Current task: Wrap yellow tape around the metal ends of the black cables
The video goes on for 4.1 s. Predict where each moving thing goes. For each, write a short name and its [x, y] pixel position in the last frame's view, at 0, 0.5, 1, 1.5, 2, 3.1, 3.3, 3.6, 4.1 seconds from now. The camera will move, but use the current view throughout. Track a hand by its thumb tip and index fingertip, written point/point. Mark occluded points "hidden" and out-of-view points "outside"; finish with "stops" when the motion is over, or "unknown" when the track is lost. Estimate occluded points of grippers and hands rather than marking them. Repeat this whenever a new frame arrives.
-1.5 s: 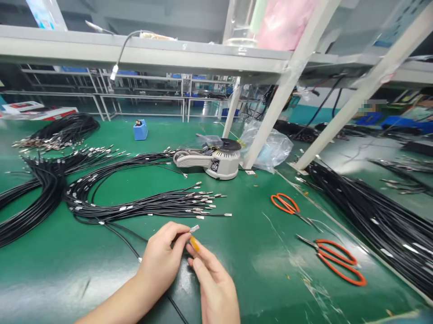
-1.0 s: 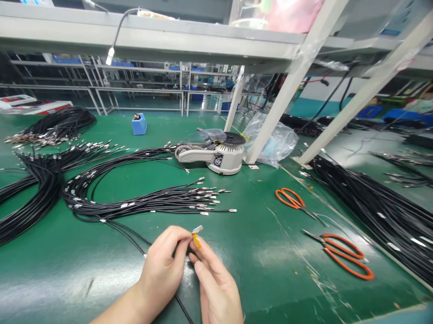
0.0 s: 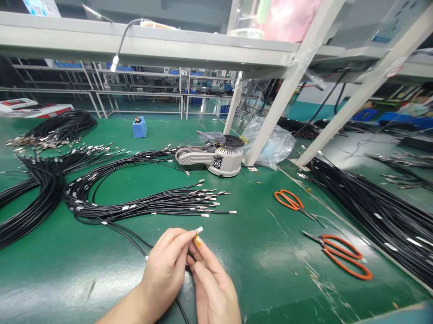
black cable with metal end: [193, 235] [194, 236] [192, 240] [190, 244] [191, 244] [193, 242] [194, 245] stops
left hand: [185, 244]/[199, 235] [189, 241]/[199, 235] [187, 241]/[194, 244] [189, 239]/[189, 252] [191, 238]/[191, 250] [190, 245]/[197, 246] [190, 245]/[195, 253] [187, 246]/[197, 254] [188, 248]/[204, 245]
right hand: [199, 259]/[198, 241] [206, 244]/[200, 244] [198, 245]/[195, 249] [195, 246]/[192, 251] [197, 248]/[194, 254] stops

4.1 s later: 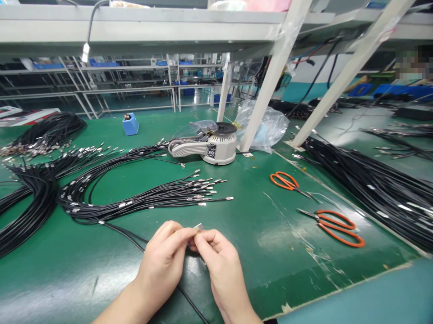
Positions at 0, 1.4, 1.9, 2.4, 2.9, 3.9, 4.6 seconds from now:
black cable with metal end: [193, 231] [187, 230] [185, 231] [184, 232] [185, 233] [187, 232] [187, 230]
piece of yellow tape: [196, 232] [189, 231] [188, 230] [187, 230] [187, 233] [191, 232] [192, 232]
left hand: [185, 236]/[200, 231] [183, 228]/[186, 240] [186, 227]/[183, 243] [187, 227]/[184, 242] [188, 227]/[184, 244] [187, 232]/[190, 241] [186, 233]/[191, 238]

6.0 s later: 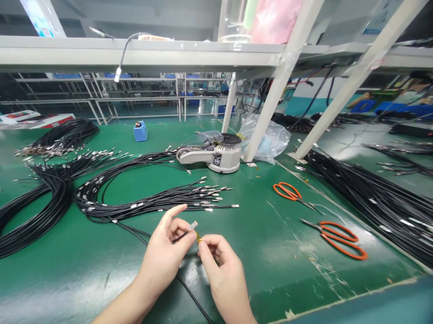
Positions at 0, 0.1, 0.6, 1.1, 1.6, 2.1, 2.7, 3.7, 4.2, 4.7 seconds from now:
black cable with metal end: [187, 231] [185, 231] [190, 234] [199, 233] [199, 233] [198, 236] [199, 234] [195, 233] [193, 230] [193, 231]
piece of yellow tape: [198, 238] [197, 239] [201, 237] [213, 226] [210, 215] [204, 238] [203, 237] [200, 235] [197, 230] [196, 231]
left hand: [198, 230]/[186, 206] [197, 229]/[184, 205] [198, 234]/[192, 214] [198, 234]/[206, 241] [197, 236]/[206, 231] [195, 237]/[204, 234] [191, 239]/[205, 241] [194, 234]/[199, 236] [191, 231]/[196, 236] [191, 231]/[195, 239]
right hand: [202, 239]/[200, 244] [207, 236]/[204, 237] [202, 235]/[201, 242] [210, 233]/[211, 230] [207, 223]/[212, 221] [205, 240]/[201, 243] [203, 237]/[200, 242] [202, 235]/[196, 238] [208, 233]/[202, 232] [200, 238]/[198, 247]

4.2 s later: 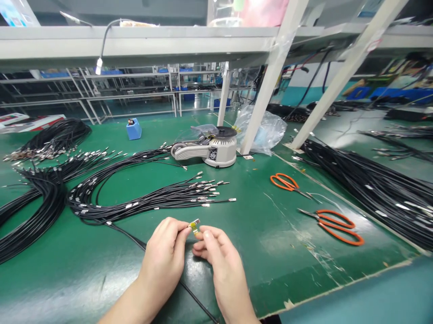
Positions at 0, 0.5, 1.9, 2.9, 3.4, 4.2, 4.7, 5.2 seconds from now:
black cable with metal end: [189, 227] [189, 227] [189, 231] [196, 246] [207, 262] [195, 284] hidden hidden
piece of yellow tape: [194, 227] [192, 228] [191, 229] [199, 243] [208, 261] [203, 288] hidden hidden
left hand: [186, 228]/[193, 232] [187, 228]/[192, 235] [192, 227]/[188, 244] [198, 245]/[203, 244] [207, 256]/[209, 269] [201, 229]/[205, 236] [198, 202]/[204, 207] [198, 204]/[204, 207]
right hand: [204, 229]/[199, 228] [196, 235]/[195, 244] [193, 231]/[190, 241] [209, 239]/[206, 240] [210, 258]/[208, 261] [209, 284]/[202, 285] [247, 150]/[245, 153] [244, 123]/[240, 128]

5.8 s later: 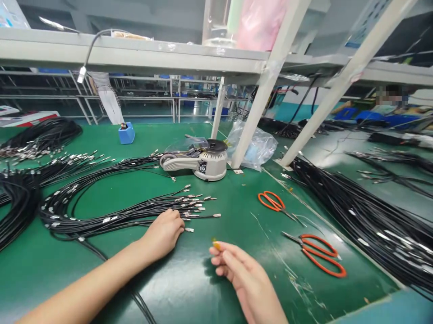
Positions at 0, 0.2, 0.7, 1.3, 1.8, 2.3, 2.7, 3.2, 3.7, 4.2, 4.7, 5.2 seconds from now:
black cable with metal end: [184, 229] [182, 235] [173, 246] [173, 250] [175, 250] [175, 247] [172, 248] [171, 249] [169, 252] [168, 253] [166, 254] [165, 270]
piece of yellow tape: [216, 244] [205, 261] [177, 260] [176, 258] [177, 259] [176, 254] [177, 249] [174, 253] [172, 252] [171, 252] [169, 252] [169, 269]
left hand: [182, 226]/[183, 233] [178, 236]/[182, 237] [171, 249]/[179, 246] [167, 254]/[176, 260] [167, 255]/[179, 255] [170, 253]/[178, 248] [168, 252]/[175, 247] [167, 251]/[173, 256] [170, 250]/[168, 264] [171, 252]/[165, 266] [169, 252]/[164, 267] [169, 270]/[160, 288]
right hand: [225, 250]/[216, 245] [211, 282]/[203, 261] [180, 295]/[180, 264] [180, 290]/[179, 261] [181, 288]/[179, 259] [181, 290]/[180, 259] [185, 266]/[182, 265] [174, 256]/[173, 261] [172, 255]/[170, 259] [173, 255]/[170, 259] [170, 254]/[168, 257] [169, 256]/[169, 253]

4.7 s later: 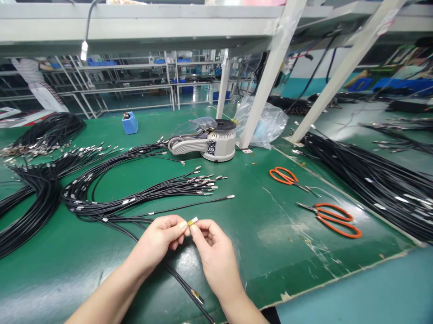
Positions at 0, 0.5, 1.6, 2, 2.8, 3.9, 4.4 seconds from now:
black cable with metal end: [187, 225] [189, 238] [207, 260] [205, 262] [202, 258] hidden hidden
piece of yellow tape: [190, 223] [192, 237] [208, 260] [206, 261] [203, 258] hidden hidden
left hand: [191, 223]/[187, 236] [193, 236]/[187, 251] [207, 260]/[214, 267] [206, 257]/[213, 251] [202, 255]/[214, 247] [196, 224]/[200, 226] unknown
right hand: [191, 224]/[189, 228] [191, 227]/[190, 225] [215, 263]/[210, 268] [213, 265]/[208, 264] [211, 260]/[207, 264] [216, 228]/[206, 228] [244, 121]/[243, 123]

